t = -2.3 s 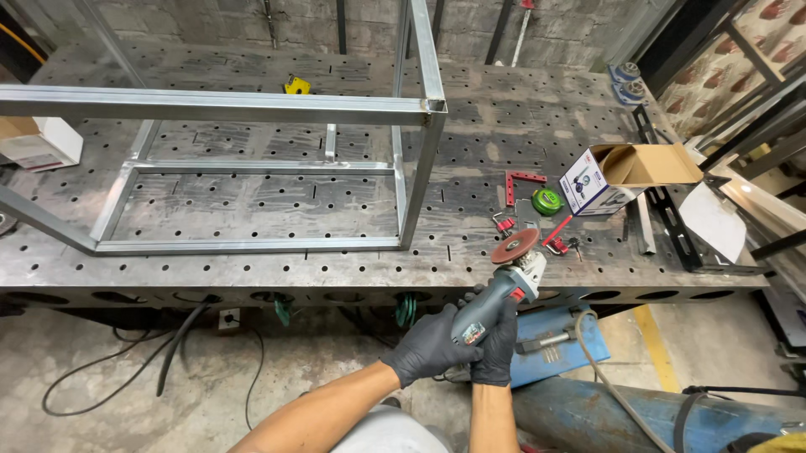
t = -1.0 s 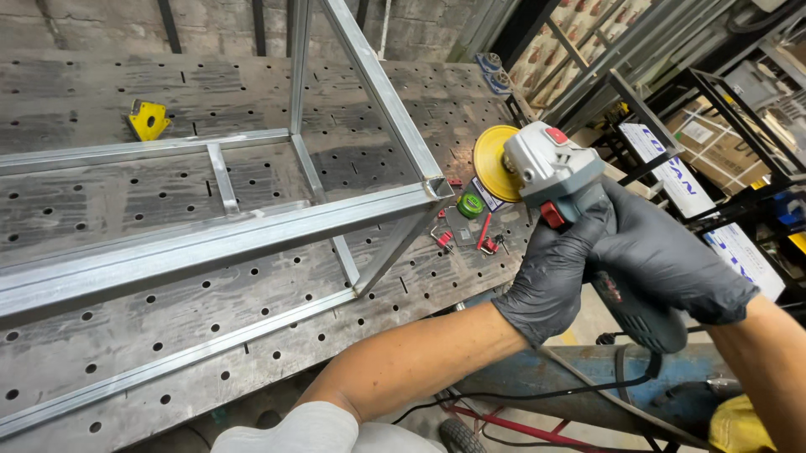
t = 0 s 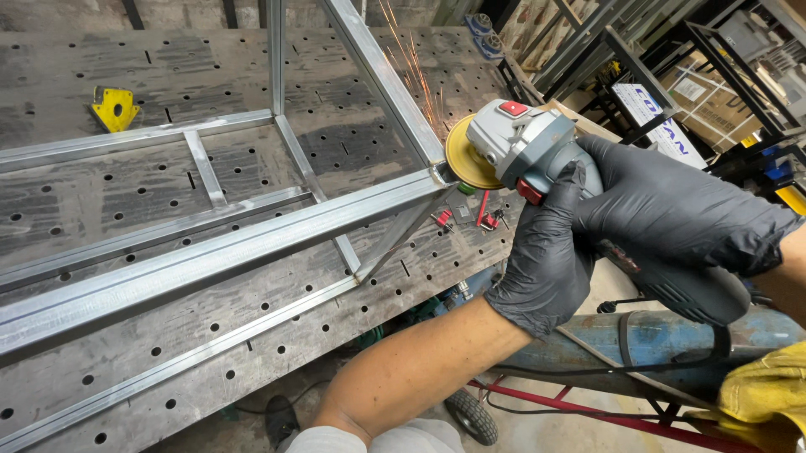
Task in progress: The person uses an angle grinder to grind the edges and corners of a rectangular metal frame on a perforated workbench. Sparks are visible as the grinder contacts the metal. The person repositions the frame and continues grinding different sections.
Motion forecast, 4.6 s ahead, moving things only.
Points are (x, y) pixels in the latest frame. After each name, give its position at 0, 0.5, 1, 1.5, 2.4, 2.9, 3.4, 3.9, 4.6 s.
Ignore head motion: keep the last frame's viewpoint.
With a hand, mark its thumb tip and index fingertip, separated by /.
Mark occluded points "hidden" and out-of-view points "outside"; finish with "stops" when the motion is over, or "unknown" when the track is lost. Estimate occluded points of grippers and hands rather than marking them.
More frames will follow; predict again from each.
angle grinder with yellow disc: (569, 179) (573, 184) (572, 191) (570, 188) (570, 187) (564, 187) (574, 186) (574, 190) (594, 187)
left hand: (573, 172)/(581, 151) (564, 174)/(571, 145) (557, 186)/(564, 152) (558, 184)/(566, 151) (553, 181)/(576, 154) (545, 183)/(562, 153) (553, 177)/(577, 153) (558, 179)/(576, 159) (580, 182)/(583, 159)
right hand: (543, 212)/(533, 168) (549, 226)/(529, 189) (542, 236)/(525, 193) (542, 234)/(523, 181) (532, 230)/(523, 191) (527, 231)/(524, 195) (541, 227)/(544, 197) (534, 228)/(533, 195) (563, 228)/(545, 176)

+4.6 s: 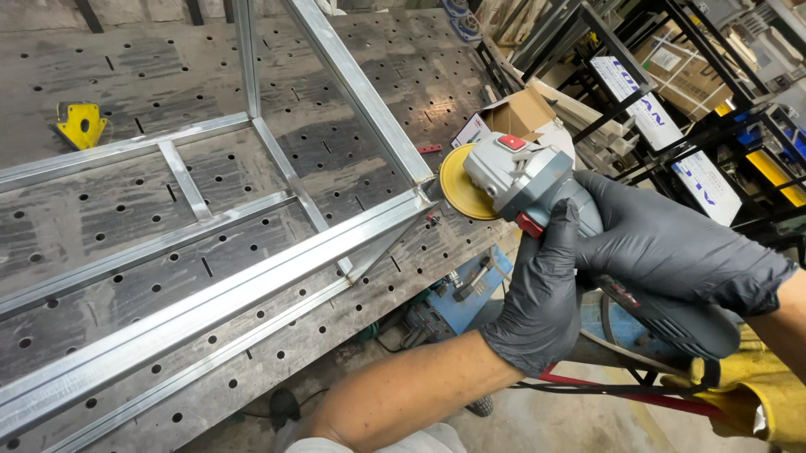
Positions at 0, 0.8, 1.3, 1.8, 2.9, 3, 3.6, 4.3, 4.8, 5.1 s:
angle grinder with yellow disc: (574, 211) (552, 207) (548, 210) (550, 210) (555, 215) (569, 211) (549, 224) (554, 228) (552, 218) (553, 217)
left hand: (561, 210)/(564, 178) (537, 202)/(546, 172) (537, 206)/(544, 175) (535, 207)/(541, 176) (540, 210)/(548, 181) (554, 212)/(563, 177) (530, 218)/(549, 194) (538, 219)/(556, 196) (536, 217)/(548, 187) (538, 217)/(554, 192)
right hand: (546, 257)/(528, 198) (523, 251)/(517, 202) (522, 257)/(521, 205) (518, 254)/(522, 204) (521, 254)/(520, 189) (527, 254)/(530, 181) (511, 258)/(516, 218) (538, 263)/(531, 224) (523, 259)/(514, 210) (529, 261)/(530, 220)

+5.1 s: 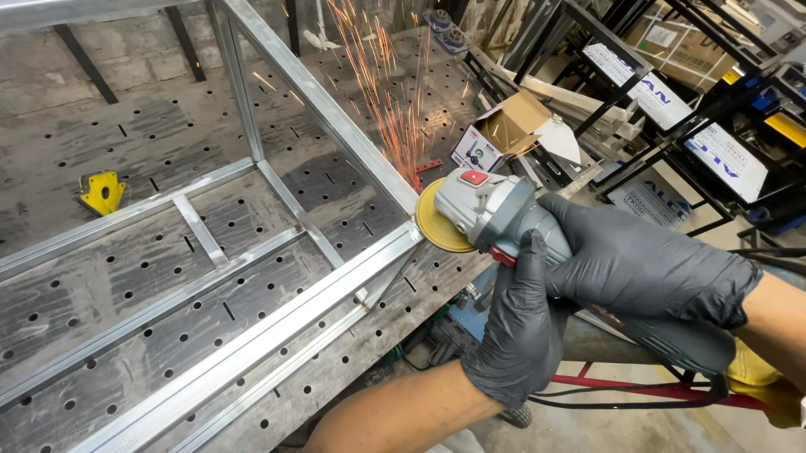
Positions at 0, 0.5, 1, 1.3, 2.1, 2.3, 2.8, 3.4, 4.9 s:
left hand: (526, 239)/(542, 209) (513, 234)/(523, 205) (524, 231)/(533, 200) (531, 241)/(540, 210) (526, 244)/(539, 214) (527, 248)/(534, 214) (525, 242)/(534, 208) (523, 241)/(531, 205) (524, 231)/(536, 198)
right hand: (521, 286)/(520, 242) (504, 279)/(496, 223) (515, 272)/(509, 218) (530, 284)/(537, 244) (520, 284)/(525, 229) (519, 283)/(523, 227) (515, 285)/(524, 230) (515, 281)/(517, 225) (516, 276)/(511, 228)

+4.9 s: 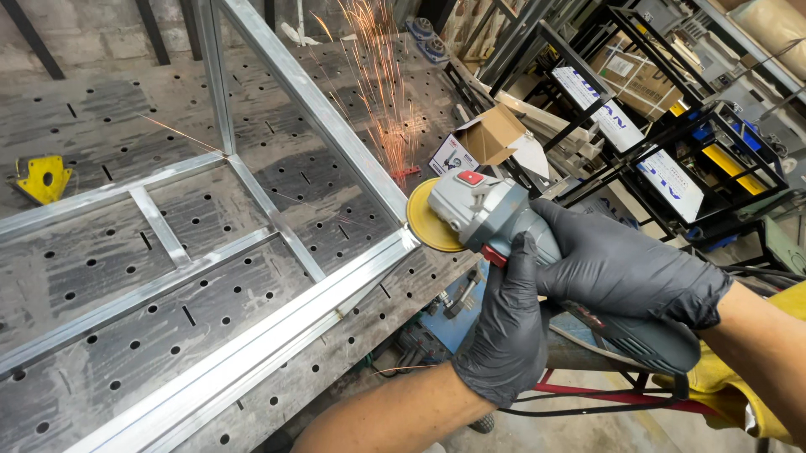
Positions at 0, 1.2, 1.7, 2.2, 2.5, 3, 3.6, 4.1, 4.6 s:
angle grinder with yellow disc: (534, 239) (538, 235) (533, 243) (532, 241) (535, 241) (553, 244) (537, 235) (534, 236) (529, 234)
left hand: (519, 242)/(527, 209) (523, 238)/(532, 209) (522, 246)/(528, 215) (519, 244)/(524, 211) (520, 246)/(524, 214) (543, 249)/(541, 220) (523, 237)/(530, 207) (519, 238)/(519, 210) (515, 232)/(525, 209)
right hand: (510, 286)/(503, 238) (509, 276)/(512, 237) (514, 283)/(509, 237) (510, 287)/(500, 234) (509, 287)/(500, 228) (526, 280)/(529, 246) (509, 272)/(510, 231) (509, 277)/(510, 243) (503, 272)/(501, 228)

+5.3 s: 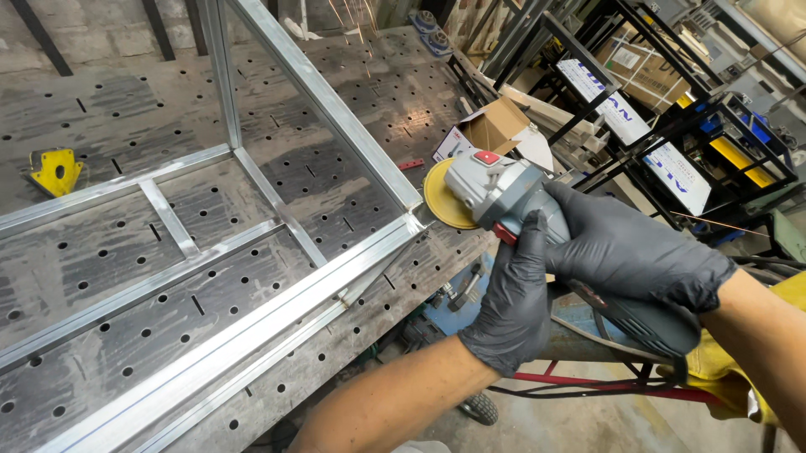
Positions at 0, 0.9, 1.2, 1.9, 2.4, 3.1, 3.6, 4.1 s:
angle grinder with yellow disc: (544, 219) (548, 230) (551, 228) (578, 253) (551, 256) (545, 249) (538, 243) (535, 239)
left hand: (532, 216)/(535, 194) (537, 233)/(540, 206) (544, 233)/(537, 207) (566, 256)/(565, 228) (539, 260)/(532, 228) (534, 250)/(531, 218) (524, 243)/(527, 215) (520, 239)/(523, 213)
right hand: (509, 254)/(514, 208) (518, 272)/(514, 228) (519, 268)/(517, 229) (552, 296)/(531, 241) (532, 298)/(522, 249) (518, 285)/(524, 241) (518, 286)/(511, 218) (512, 277)/(510, 216)

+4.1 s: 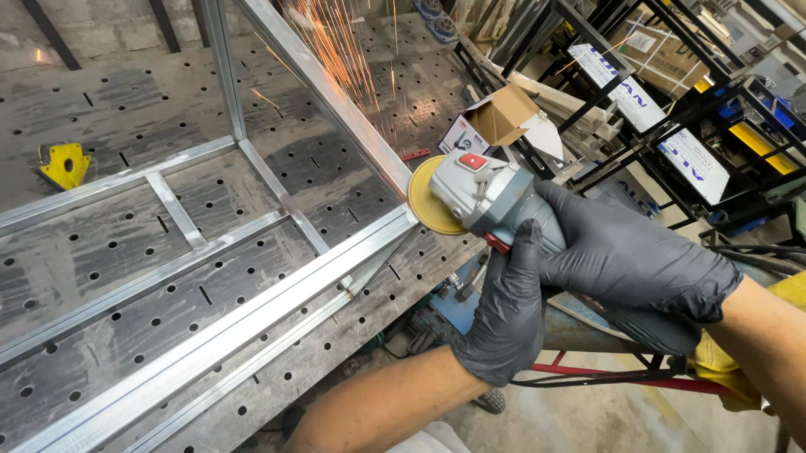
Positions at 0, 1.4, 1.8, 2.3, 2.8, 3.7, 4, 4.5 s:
angle grinder with yellow disc: (538, 226) (555, 206) (532, 224) (565, 237) (540, 255) (556, 253) (538, 250) (544, 257)
left hand: (522, 226)/(526, 200) (539, 204)/(531, 172) (515, 220)/(523, 199) (552, 234)/(554, 203) (530, 257)/(534, 235) (538, 247)/(549, 227) (524, 250)/(530, 229) (534, 258)/(540, 235)
right hand: (513, 266)/(513, 203) (519, 244)/(522, 175) (506, 262)/(504, 193) (540, 267)/(542, 207) (499, 282)/(516, 231) (513, 277)/(532, 220) (498, 281)/(523, 226) (511, 272)/(522, 232)

